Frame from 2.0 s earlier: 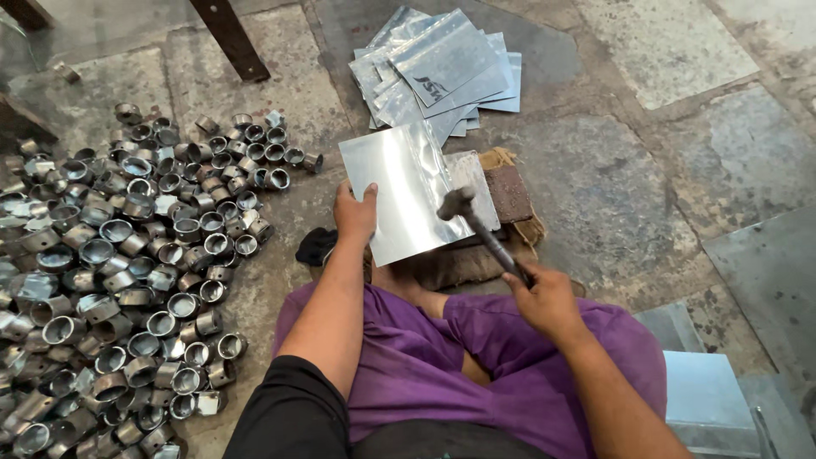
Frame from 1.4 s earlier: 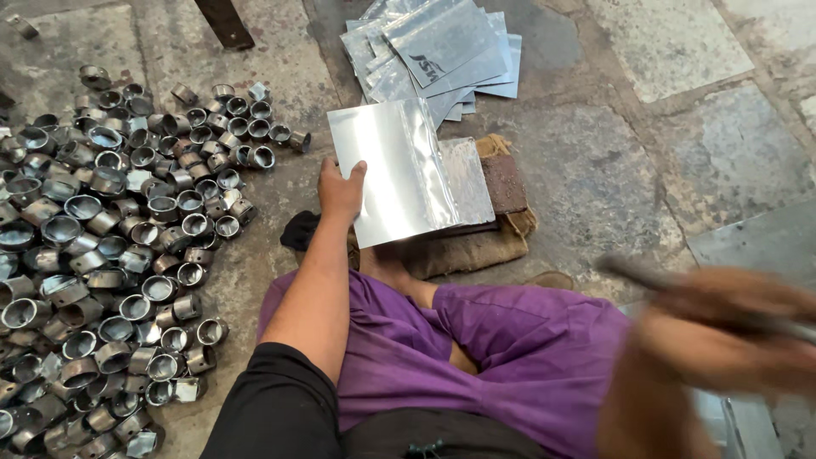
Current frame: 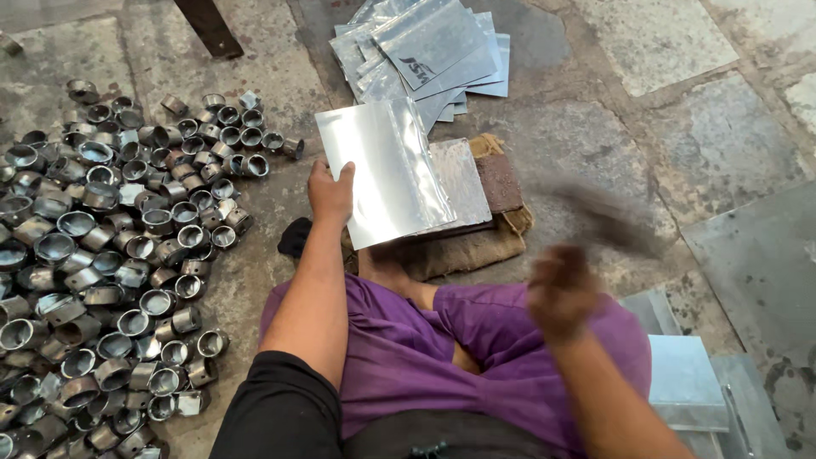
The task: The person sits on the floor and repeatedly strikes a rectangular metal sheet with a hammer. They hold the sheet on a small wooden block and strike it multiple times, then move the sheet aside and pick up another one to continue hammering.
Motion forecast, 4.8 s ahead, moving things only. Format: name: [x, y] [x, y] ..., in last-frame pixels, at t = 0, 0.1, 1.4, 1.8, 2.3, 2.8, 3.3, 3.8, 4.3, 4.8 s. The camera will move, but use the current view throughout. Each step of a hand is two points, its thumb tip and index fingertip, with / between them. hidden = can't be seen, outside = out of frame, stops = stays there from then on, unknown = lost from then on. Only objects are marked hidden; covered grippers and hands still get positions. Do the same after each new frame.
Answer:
shiny rectangular metal sheet: [381, 173] [381, 175] [394, 179] [395, 184] [399, 188] [396, 187] [400, 188] [404, 193] [401, 196] [397, 200]
dark metal hammer: [589, 240] [485, 230] [480, 228] [772, 263] [589, 161] [490, 203] [524, 223] [757, 267] [643, 147] [520, 201]
left hand: [349, 166]/[339, 163] [350, 167]/[338, 165] [358, 171]/[347, 171] [360, 172]/[349, 172] [364, 175]/[353, 174] [362, 174]/[352, 175] [364, 177]/[356, 175] stops
right hand: [559, 263]/[569, 241] [500, 257]/[503, 240] [498, 251]/[505, 236] [712, 260]/[710, 240] [577, 220]/[592, 190] [501, 236]/[513, 217] [530, 251]/[534, 232] [649, 254]/[666, 221] [607, 214]/[608, 196] [521, 234]/[530, 217]

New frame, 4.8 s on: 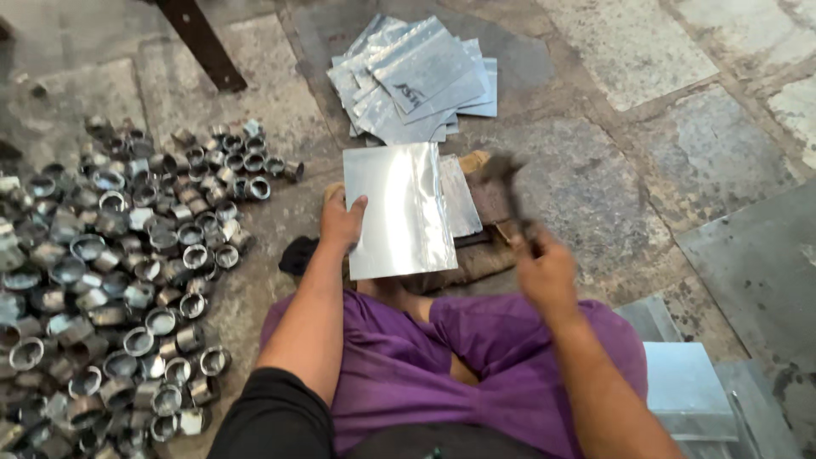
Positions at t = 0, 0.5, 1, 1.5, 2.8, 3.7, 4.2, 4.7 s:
shiny rectangular metal sheet: [398, 210] [402, 212] [402, 215] [404, 211] [400, 220] [405, 227] stops
dark metal hammer: [515, 208] [505, 227] [752, 247] [600, 154] [535, 172] [764, 217] [585, 143] [516, 189]
left hand: [364, 194]/[356, 188] [369, 195]/[360, 193] [371, 197]/[365, 194] [372, 194]/[355, 183] [375, 201]/[350, 181] stops
right hand: [517, 241]/[525, 223] [521, 251]/[524, 237] [672, 247]/[675, 233] [584, 217]/[596, 195] [538, 221]/[549, 203] [675, 227]/[689, 203] [575, 210]/[601, 176] [522, 224]/[538, 195]

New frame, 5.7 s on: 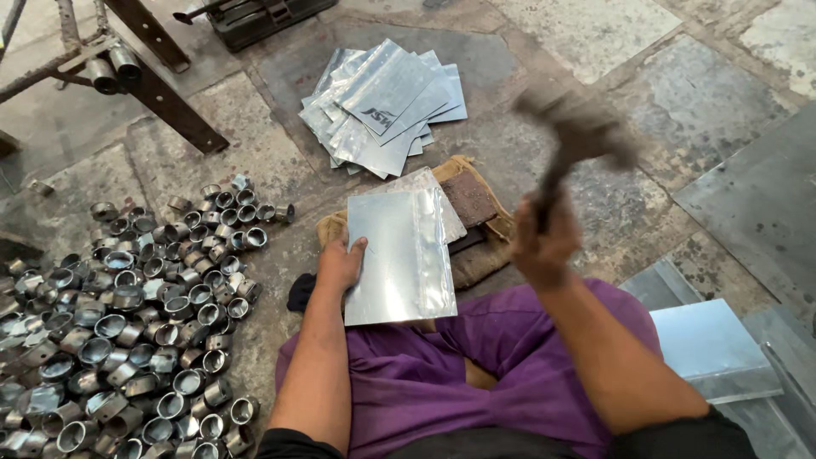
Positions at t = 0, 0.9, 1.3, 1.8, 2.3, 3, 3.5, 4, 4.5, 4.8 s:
shiny rectangular metal sheet: [398, 256] [382, 214] [384, 218] [387, 221] [365, 221] [357, 210] stops
dark metal hammer: [558, 172] [496, 210] [486, 201] [470, 203] [483, 228] [617, 184] [479, 218] [453, 244] [546, 234] [485, 180]
left hand: [364, 240]/[347, 229] [342, 218]/[348, 214] [326, 244]/[323, 228] [358, 232]/[350, 241] [347, 236]/[331, 233] [349, 228]/[333, 223] stops
right hand: [519, 203]/[525, 188] [493, 221]/[498, 230] [481, 216]/[485, 223] [471, 217]/[481, 216] [478, 217]/[473, 231] [576, 228]/[581, 199] [479, 248]/[490, 226] [465, 262]/[470, 241] [496, 261]/[506, 234] [490, 228]/[502, 204]

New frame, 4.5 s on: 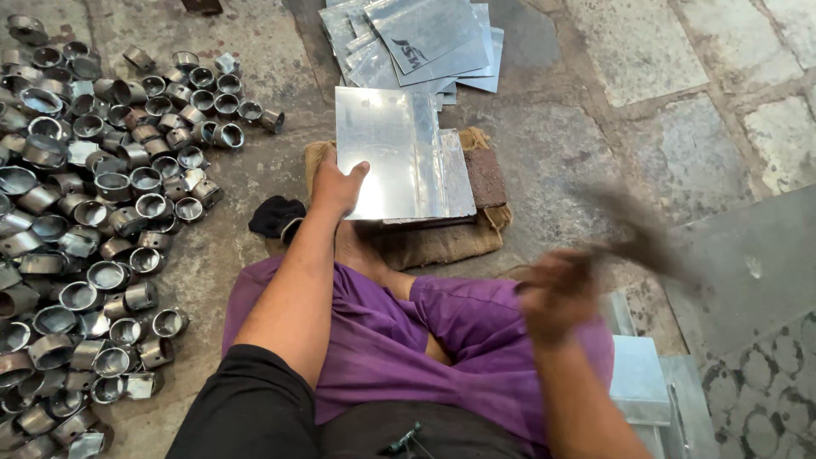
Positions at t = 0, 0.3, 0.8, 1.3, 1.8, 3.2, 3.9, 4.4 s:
shiny rectangular metal sheet: [390, 153] [388, 150] [390, 154] [391, 159] [391, 160] [396, 179] stops
dark metal hammer: [606, 247] [558, 171] [486, 207] [492, 215] [651, 238] [492, 224] [479, 200] [533, 222]
right hand: [541, 257]/[558, 233] [547, 223]/[562, 202] [491, 237]/[503, 220] [494, 239]/[508, 214] [581, 252]/[594, 221] [504, 246]/[517, 224] [486, 231]/[494, 214] [529, 236]/[538, 214]

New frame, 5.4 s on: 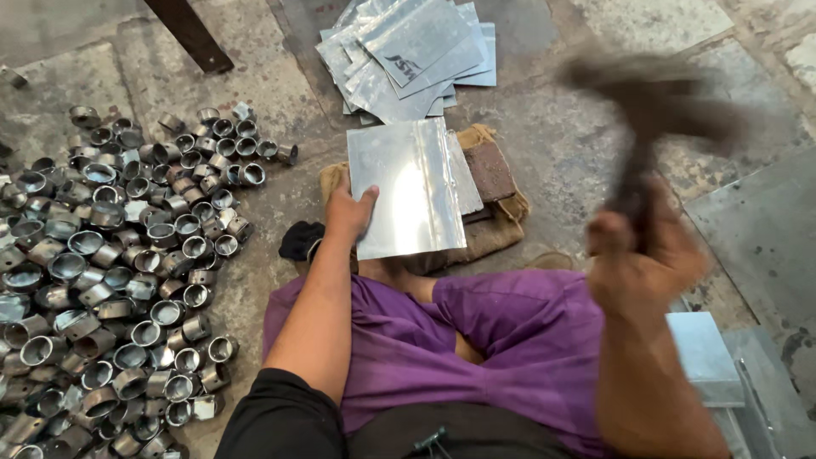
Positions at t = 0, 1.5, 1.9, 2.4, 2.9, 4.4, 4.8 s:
shiny rectangular metal sheet: [404, 189] [405, 197] [406, 198] [407, 199] [406, 207] [406, 219] [404, 219]
dark metal hammer: [640, 156] [544, 205] [640, 132] [541, 140] [489, 190] [638, 131] [502, 181]
right hand: [600, 221]/[612, 186] [533, 225]/[542, 204] [598, 201]/[601, 175] [537, 201]/[545, 182] [501, 221]/[510, 206] [594, 203]/[609, 168] [508, 216]/[515, 198]

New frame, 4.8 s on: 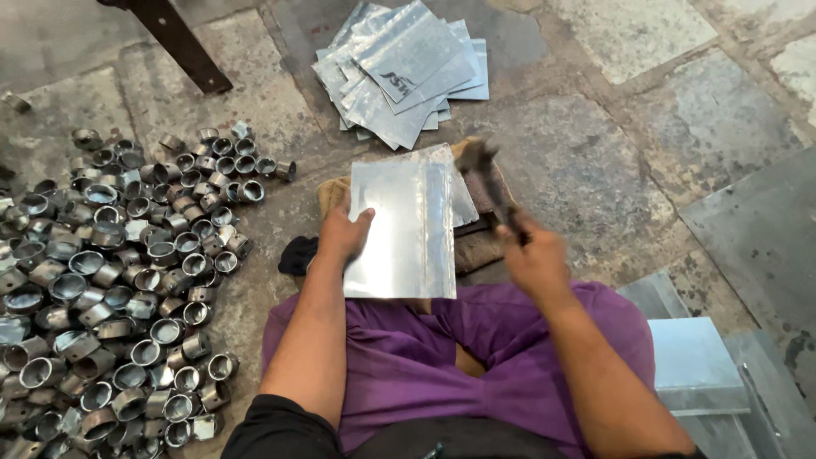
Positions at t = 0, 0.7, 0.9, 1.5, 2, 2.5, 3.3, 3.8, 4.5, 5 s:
shiny rectangular metal sheet: [400, 229] [399, 230] [401, 234] [402, 235] [400, 237] [402, 232] [402, 222] [396, 206] [391, 207] [389, 205]
dark metal hammer: [496, 191] [516, 160] [652, 153] [539, 161] [476, 187] [495, 197] [493, 198] [501, 186] [478, 205] [508, 198]
left hand: [371, 209]/[350, 187] [371, 212]/[351, 190] [372, 212]/[352, 191] [372, 213]/[352, 194] [371, 213]/[351, 191] [370, 208]/[358, 190] [364, 201]/[357, 188] [355, 195]/[349, 186] [349, 192]/[345, 187] [346, 195]/[342, 188]
right hand: [502, 226]/[509, 207] [521, 210]/[531, 187] [579, 208]/[584, 183] [517, 210]/[521, 197] [486, 204]/[493, 189] [502, 224]/[509, 205] [499, 231]/[506, 213] [500, 232]/[506, 213] [490, 235]/[498, 218] [509, 237]/[518, 215]

